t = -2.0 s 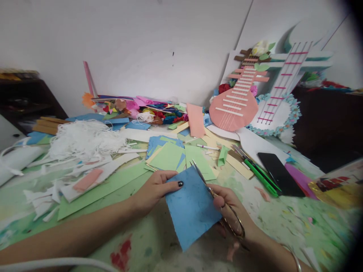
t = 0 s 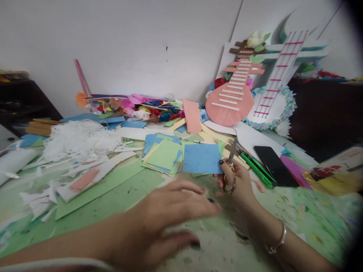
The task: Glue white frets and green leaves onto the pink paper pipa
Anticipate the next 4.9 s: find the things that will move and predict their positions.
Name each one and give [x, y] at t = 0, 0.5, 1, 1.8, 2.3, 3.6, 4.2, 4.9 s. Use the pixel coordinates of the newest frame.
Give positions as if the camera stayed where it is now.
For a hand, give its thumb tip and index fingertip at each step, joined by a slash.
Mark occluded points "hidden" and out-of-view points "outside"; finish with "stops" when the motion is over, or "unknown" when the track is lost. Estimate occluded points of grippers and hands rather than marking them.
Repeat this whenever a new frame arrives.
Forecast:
blue paper square: [202, 159] [200, 162] [195, 171] [171, 153] [177, 157] [184, 166] [184, 167] [188, 173]
gold-handled scissors: [230, 165] [228, 167] [225, 168] [213, 186] [206, 192] [210, 195] [210, 191] [211, 200]
right hand: [221, 161]/[221, 165] [217, 164]/[218, 169] [214, 165]/[216, 168] [203, 184]/[207, 196] [194, 190]/[196, 201] [192, 188]/[188, 195] [192, 185]/[194, 194] [189, 199]/[185, 190]

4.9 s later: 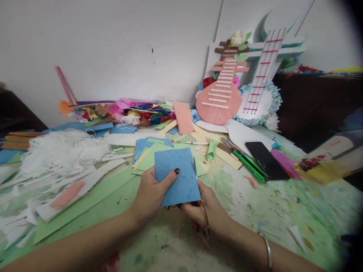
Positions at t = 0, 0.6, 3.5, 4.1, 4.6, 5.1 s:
blue paper square: [177, 177] [179, 179] [183, 186] [187, 186] [175, 156] [193, 176]
gold-handled scissors: [202, 202] [206, 211] [205, 194] [214, 177] [229, 163] [223, 167]
left hand: [182, 170]/[176, 175] [184, 174]/[177, 181] [186, 179]/[183, 179] [186, 186]/[182, 195] [166, 165]/[170, 163] [157, 160]/[164, 158]
right hand: [179, 204]/[176, 195] [176, 202]/[179, 186] [198, 174]/[187, 191] [196, 176]/[201, 181] [219, 155]/[214, 162] [205, 169]/[207, 161]

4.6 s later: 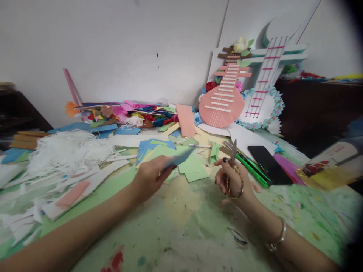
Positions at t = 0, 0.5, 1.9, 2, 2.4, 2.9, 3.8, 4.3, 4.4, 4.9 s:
blue paper square: [179, 159] [196, 179] [208, 164] [208, 164] [207, 166] [200, 175] [201, 179] stops
gold-handled scissors: [233, 167] [227, 171] [241, 165] [242, 165] [240, 167] [230, 171] [248, 184] stops
left hand: [170, 167]/[174, 165] [161, 162]/[168, 160] [117, 158]/[120, 158] [132, 157]/[128, 161] [144, 166]/[147, 154] [130, 163]/[147, 140] [159, 167]/[159, 155] [196, 227]/[220, 223] [193, 226]/[215, 222] [193, 195]/[198, 174]
right hand: [222, 158]/[217, 165] [208, 172]/[210, 165] [221, 161]/[227, 159] [221, 161]/[227, 159] [219, 163]/[225, 160] [212, 170]/[215, 167] [233, 165]/[234, 165] [195, 241]/[189, 240] [198, 226]/[194, 224] [303, 140]/[314, 123]

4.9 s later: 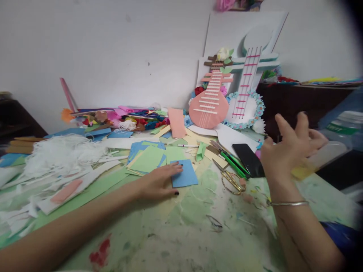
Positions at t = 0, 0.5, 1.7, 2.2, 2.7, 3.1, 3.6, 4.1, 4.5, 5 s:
blue paper square: [184, 173] [177, 170] [181, 185] [181, 186] [160, 149] [169, 168] [177, 177] stops
right hand: [266, 134]/[272, 120] [182, 189]/[173, 171] [197, 172]/[195, 174] [196, 174]/[196, 175] [205, 159]/[202, 162] [193, 180]/[181, 174] [191, 184]/[185, 189] [188, 182]/[185, 186] [189, 184]/[184, 184] [192, 183]/[184, 180]

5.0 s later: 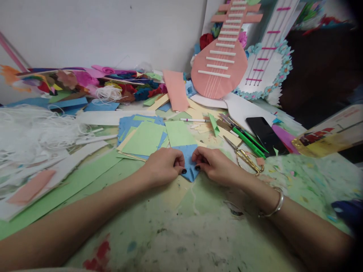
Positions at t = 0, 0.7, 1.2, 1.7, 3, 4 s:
left hand: [182, 168]/[181, 170] [181, 165]/[181, 168] [182, 165]/[181, 165] [180, 165]/[182, 166] [188, 243]/[192, 177] [197, 242]/[196, 180]

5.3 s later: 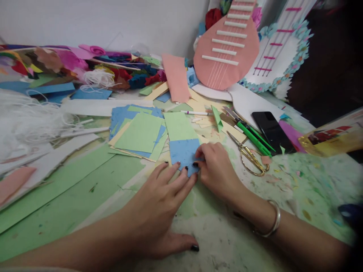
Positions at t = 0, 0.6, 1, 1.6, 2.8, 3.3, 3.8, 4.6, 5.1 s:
blue paper square: [184, 155] [186, 156] [185, 157] [201, 165] [181, 167] [160, 152] [156, 153] stops
gold-handled scissors: [247, 153] [247, 153] [247, 153] [247, 153] [247, 153] [242, 151] [229, 144] [210, 165] [209, 164]
left hand: [200, 249]/[198, 179] [198, 246]/[200, 181] [199, 248]/[198, 185] [182, 196]/[183, 188] [179, 169]/[182, 164] [163, 153]/[163, 143] [156, 144]/[159, 142] [157, 145]/[157, 145] [157, 147]/[157, 147]
right hand: [202, 162]/[198, 159] [200, 160]/[203, 156] [199, 165]/[202, 158] [205, 149]/[197, 140] [205, 155]/[191, 132] [248, 155]/[244, 148] [235, 153]/[220, 142] [205, 180]/[198, 177] [196, 180]/[198, 179]

